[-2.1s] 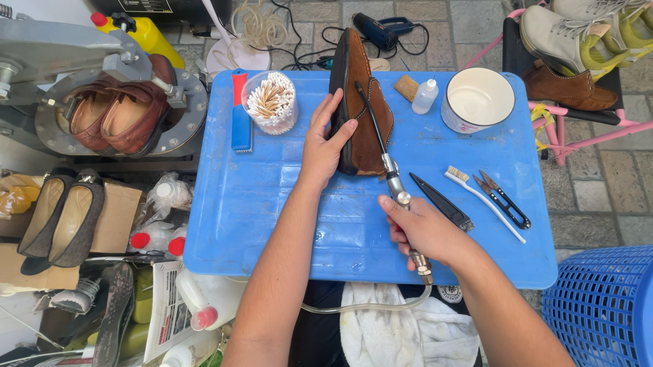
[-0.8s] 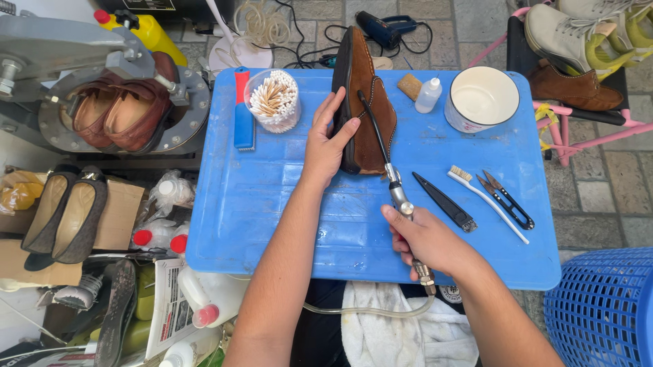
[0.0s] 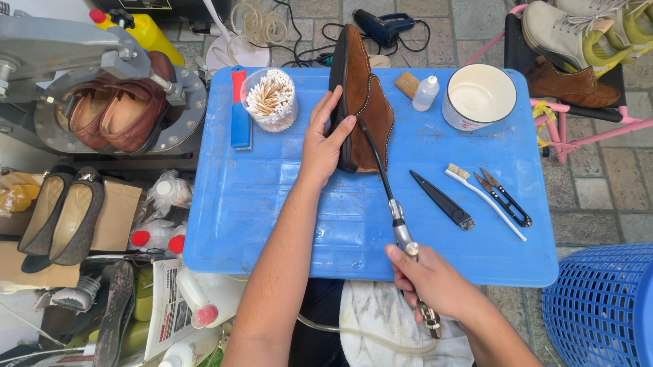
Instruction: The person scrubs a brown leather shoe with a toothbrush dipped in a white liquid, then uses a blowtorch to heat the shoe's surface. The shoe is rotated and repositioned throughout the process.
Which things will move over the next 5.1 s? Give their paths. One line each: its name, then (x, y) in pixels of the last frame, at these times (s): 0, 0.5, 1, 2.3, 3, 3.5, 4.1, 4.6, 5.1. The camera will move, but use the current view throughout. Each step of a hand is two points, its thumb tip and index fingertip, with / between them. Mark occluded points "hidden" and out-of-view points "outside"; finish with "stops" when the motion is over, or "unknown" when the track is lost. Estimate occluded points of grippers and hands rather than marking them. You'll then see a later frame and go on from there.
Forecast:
metal air gun with black nozzle and hose: (400, 228) (397, 267) (397, 273) (408, 274) (410, 236) (402, 187) (387, 131) (380, 111) (391, 171)
left hand: (354, 119)/(339, 89) (351, 117)/(337, 87) (350, 118)/(337, 88) (350, 117)/(344, 90) (349, 117)/(350, 97) (350, 118)/(352, 96) (350, 120)/(352, 97) (350, 119)/(352, 97) (351, 119)/(336, 89)
right hand: (389, 246)/(404, 276) (384, 287)/(402, 315) (382, 293)/(400, 321) (395, 292)/(413, 323) (401, 252)/(405, 283) (392, 203)/(396, 231) (376, 143)/(384, 177) (367, 122)/(377, 156) (379, 186)/(388, 215)

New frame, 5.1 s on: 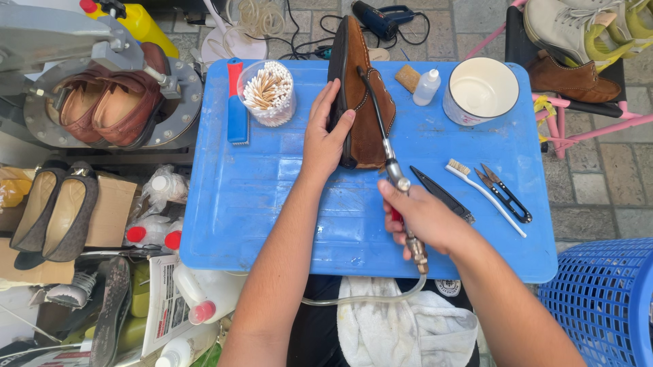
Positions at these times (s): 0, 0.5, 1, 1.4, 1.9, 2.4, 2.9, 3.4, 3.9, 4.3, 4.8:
metal air gun with black nozzle and hose: (393, 166) (390, 166) (390, 185) (387, 177) (386, 172) (403, 191) (397, 203) (228, 247) (123, 292) (143, 307) (141, 319)
left hand: (352, 112)/(337, 80) (353, 112)/(337, 80) (353, 112)/(337, 80) (352, 112)/(338, 81) (353, 113)/(337, 82) (356, 115)/(355, 91) (377, 187)/(373, 172) (217, 252)/(235, 255) (131, 278)/(129, 291) (152, 293)/(134, 307) (151, 297)/(117, 319)
right hand: (381, 182)/(389, 211) (379, 181)/(386, 211) (379, 202)/(389, 231) (376, 193)/(385, 222) (376, 188)/(385, 217) (382, 230)/(380, 223) (369, 238)/(368, 209) (278, 307)/(261, 259) (373, 160)/(390, 139) (376, 151)/(397, 119) (374, 159)/(387, 128)

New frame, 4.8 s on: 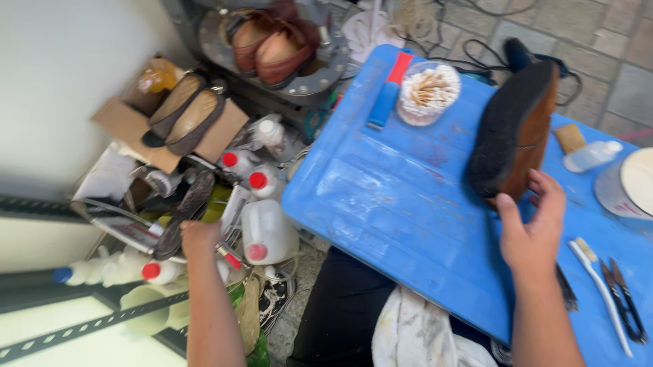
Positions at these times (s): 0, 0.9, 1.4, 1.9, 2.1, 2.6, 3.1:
brown suede shoe: (512, 135) (503, 174) (477, 221) (493, 252) (485, 256) (467, 259) (470, 259)
metal air gun with black nozzle and hose: (202, 236) (231, 266) stops
left hand: (218, 222)/(185, 227) (273, 205)/(269, 208) (472, 203)/(469, 181) (488, 246)/(490, 222) (489, 246)/(487, 222) (472, 234)/(476, 226) (479, 233)/(480, 217)
right hand: (503, 199)/(533, 175) (529, 203)/(526, 191) (487, 273)/(512, 235) (506, 257)/(524, 240) (502, 246)/(514, 221) (484, 239)/(495, 218) (485, 235)/(498, 213)

